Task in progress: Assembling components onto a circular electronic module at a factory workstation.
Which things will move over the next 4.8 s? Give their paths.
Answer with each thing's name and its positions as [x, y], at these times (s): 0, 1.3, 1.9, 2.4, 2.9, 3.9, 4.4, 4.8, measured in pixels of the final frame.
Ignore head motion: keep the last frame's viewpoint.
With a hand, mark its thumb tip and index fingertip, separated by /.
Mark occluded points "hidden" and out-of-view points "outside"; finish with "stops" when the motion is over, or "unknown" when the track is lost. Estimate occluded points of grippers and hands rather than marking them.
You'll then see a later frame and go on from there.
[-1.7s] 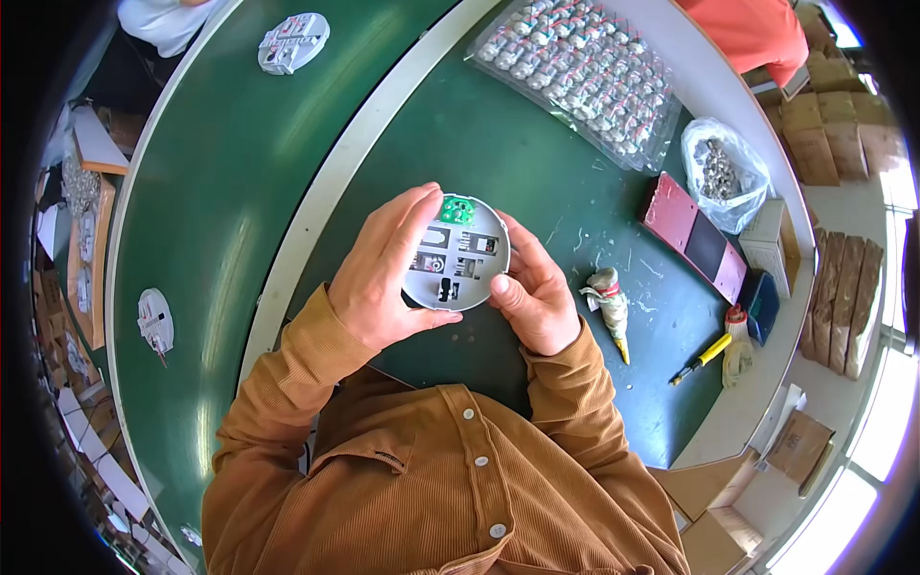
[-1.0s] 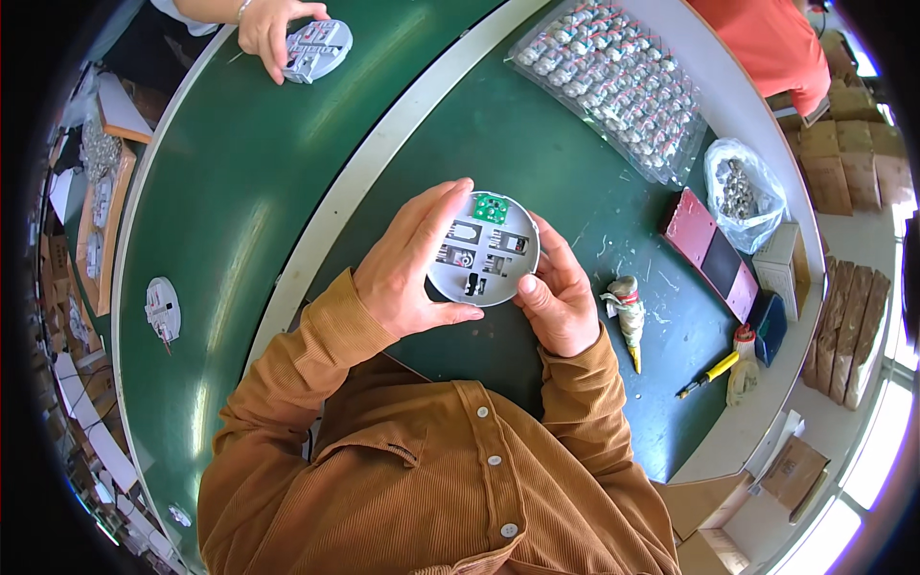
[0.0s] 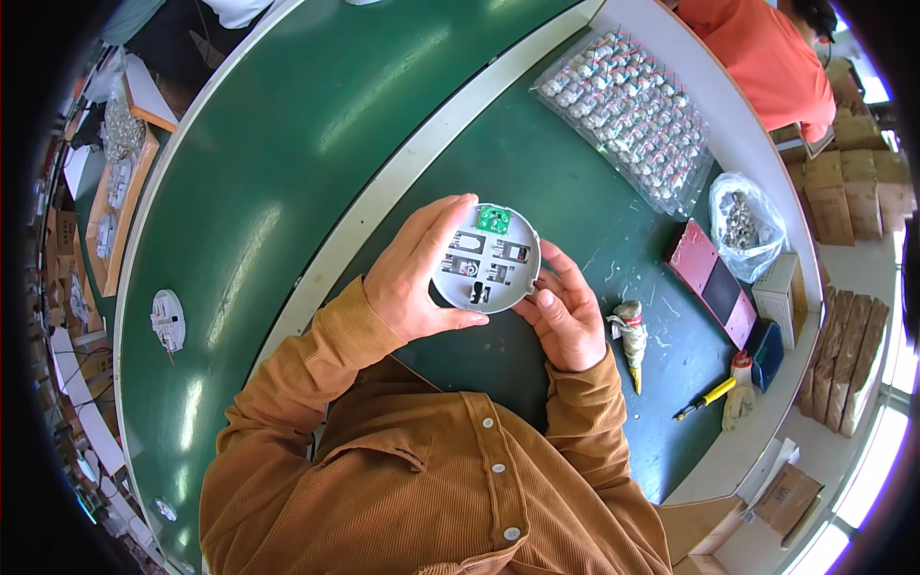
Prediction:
round grey plastic module: [484, 257] [173, 296] stops
round grey plastic module: hidden [352, 2] [361, 30] [396, 57] [377, 44] [544, 259] stops
left hand: [475, 309]/[475, 202] [213, 187]/[210, 209] [409, 7]/[394, 11] [376, 42]/[372, 41] [352, 40]/[338, 60] [509, 258]/[503, 216] [518, 251]/[514, 212] [533, 281]/[533, 224]

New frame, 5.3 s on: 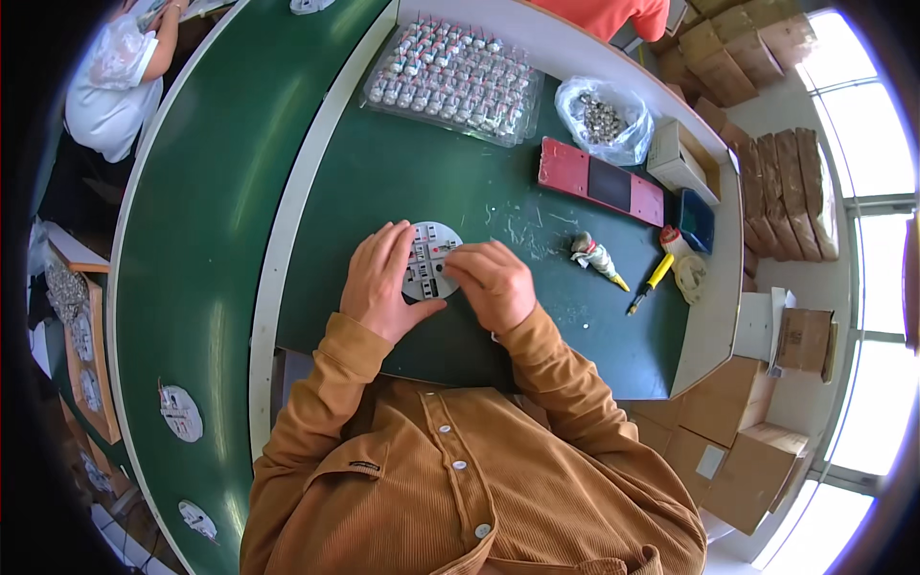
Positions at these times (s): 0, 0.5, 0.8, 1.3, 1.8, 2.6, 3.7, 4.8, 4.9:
small motor with red wires: hidden hidden [495, 63] [469, 212] [414, 271] [400, 281] [397, 281] [399, 283] [410, 278]
left hand: [433, 300]/[415, 231] [433, 308]/[415, 238] [438, 312]/[421, 241] [429, 309]/[414, 232] [413, 308]/[392, 233] [414, 305]/[394, 231] [412, 307]/[393, 233] [413, 298]/[393, 235] [411, 295]/[393, 237]
right hand: [456, 274]/[452, 264] [463, 245]/[457, 223] [490, 60]/[508, 55] [476, 224]/[472, 202] [432, 280]/[424, 266] [421, 291]/[407, 279] [419, 291]/[405, 279] [422, 293]/[409, 278] [432, 304]/[415, 285]

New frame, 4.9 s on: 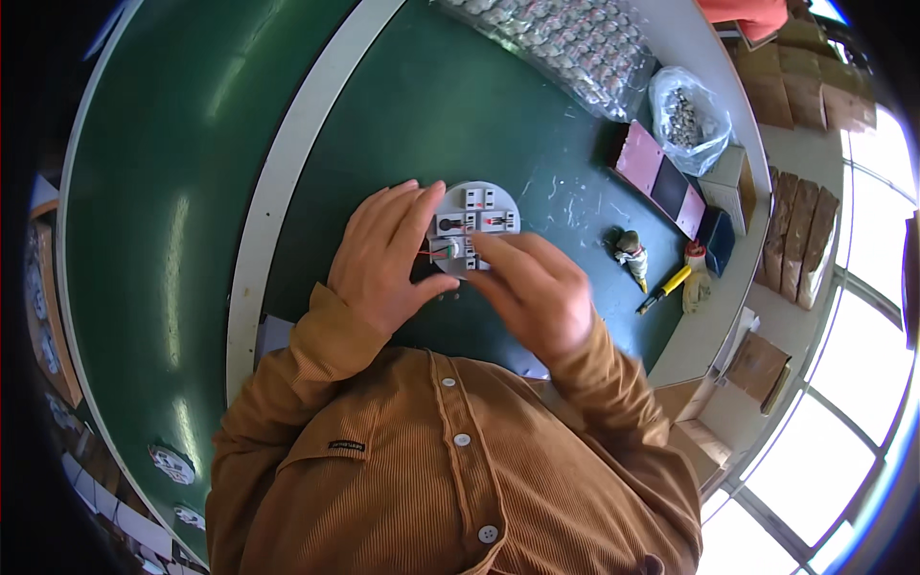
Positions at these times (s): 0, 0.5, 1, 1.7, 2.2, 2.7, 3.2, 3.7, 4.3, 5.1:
round grey plastic module: [474, 227] [474, 235] [474, 235] [474, 235] [474, 235] [473, 231] [470, 236] [473, 223] [471, 224] [518, 207]
wrapped glue tube with yellow nozzle: [632, 259] [632, 259] [583, 263] [608, 236] [556, 263] [554, 264] [552, 266] [586, 250] [543, 250] [578, 244]
small motor with red wires: [453, 249] [444, 247] [442, 247] [450, 250] [441, 247] [440, 247] [440, 248] hidden hidden [454, 198]
left hand: [445, 264]/[444, 193] [433, 256]/[440, 239] [437, 256]/[443, 239] [446, 256]/[446, 243] [438, 256]/[444, 240] [434, 264]/[449, 212] [449, 274]/[454, 209] [463, 272]/[475, 220] [456, 267]/[478, 215] [465, 259]/[461, 233]
right hand: [476, 288]/[465, 265] [622, 254]/[651, 233] [582, 272]/[610, 231] [596, 249]/[612, 214] [544, 273]/[554, 238] [478, 272]/[473, 249] [546, 286]/[552, 255] [515, 254]/[513, 243] [534, 267]/[536, 241] [561, 195]/[489, 133]

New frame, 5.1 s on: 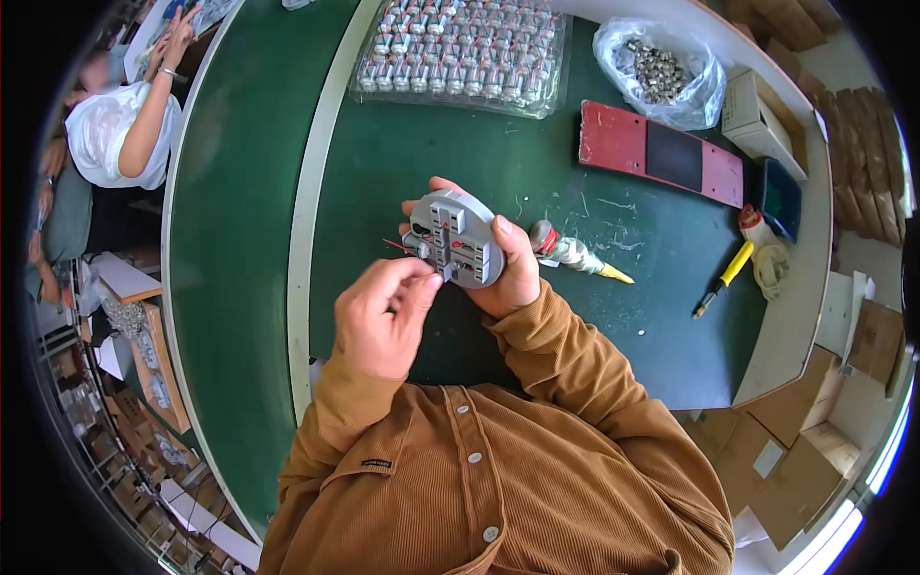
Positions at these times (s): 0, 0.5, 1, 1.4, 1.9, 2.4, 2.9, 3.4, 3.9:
round grey plastic module: [457, 239] [449, 239] [438, 249] [456, 250] [444, 248] [438, 256] [442, 256] [439, 261] [418, 305]
left hand: [431, 294]/[421, 273] [447, 271]/[443, 266] [444, 289]/[448, 297] [453, 267]/[449, 275] [448, 281]/[442, 278] [446, 292]/[448, 301] [452, 290]/[443, 292] [446, 294]/[428, 272] [416, 279]/[407, 282]
right hand: [500, 213]/[434, 183] [470, 252]/[426, 195] [459, 267]/[417, 205] [476, 259]/[442, 189] [473, 255]/[433, 190] [467, 271]/[429, 200] [475, 265]/[433, 197] [498, 226]/[431, 195] [494, 246]/[452, 232]

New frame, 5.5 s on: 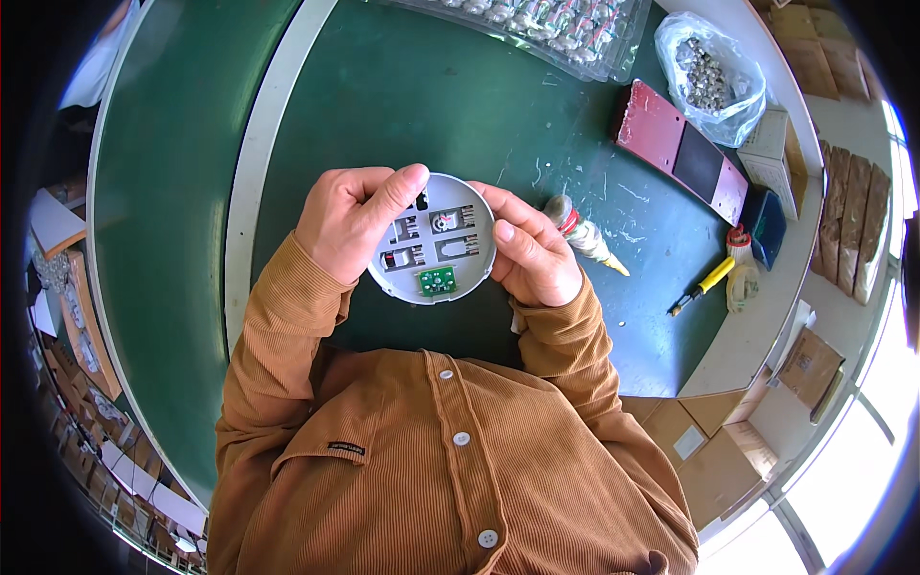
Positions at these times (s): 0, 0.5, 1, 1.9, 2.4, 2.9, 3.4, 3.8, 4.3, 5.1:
round grey plastic module: hidden hidden [432, 239] [431, 239] [435, 240] [432, 234] [437, 230] [248, 194] [151, 263] [151, 263]
round grey plastic module: hidden hidden hidden hidden hidden hidden hidden [67, 315] [67, 315] [158, 242]

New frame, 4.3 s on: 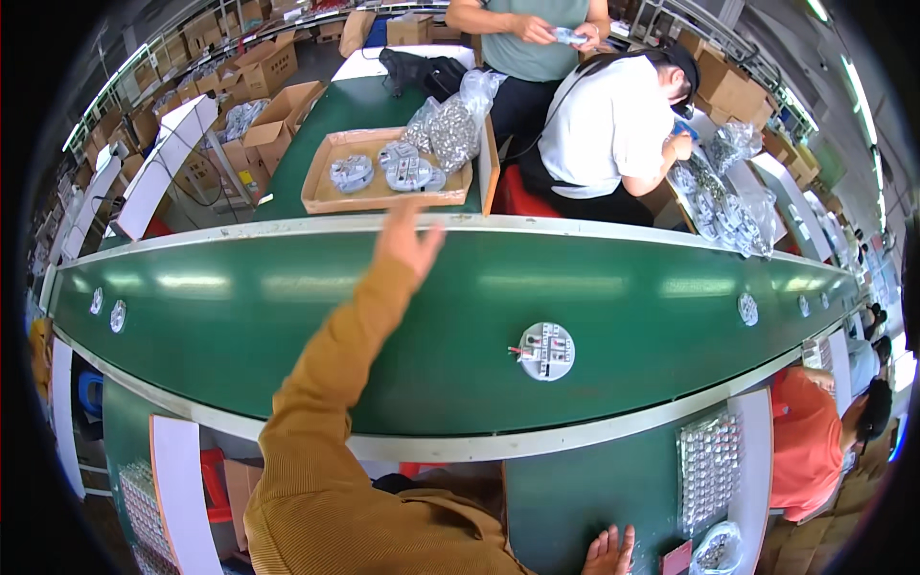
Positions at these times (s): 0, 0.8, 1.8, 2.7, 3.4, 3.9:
round grey plastic module: [408, 172] [564, 391] [600, 519] [596, 516] stops
left hand: [444, 235]/[426, 207] [529, 401]/[585, 360] [595, 498]/[623, 483] [581, 493]/[586, 482] stops
right hand: [635, 551]/[627, 525] [620, 539]/[617, 516] [610, 535]/[612, 507] [619, 529]/[607, 505] stops

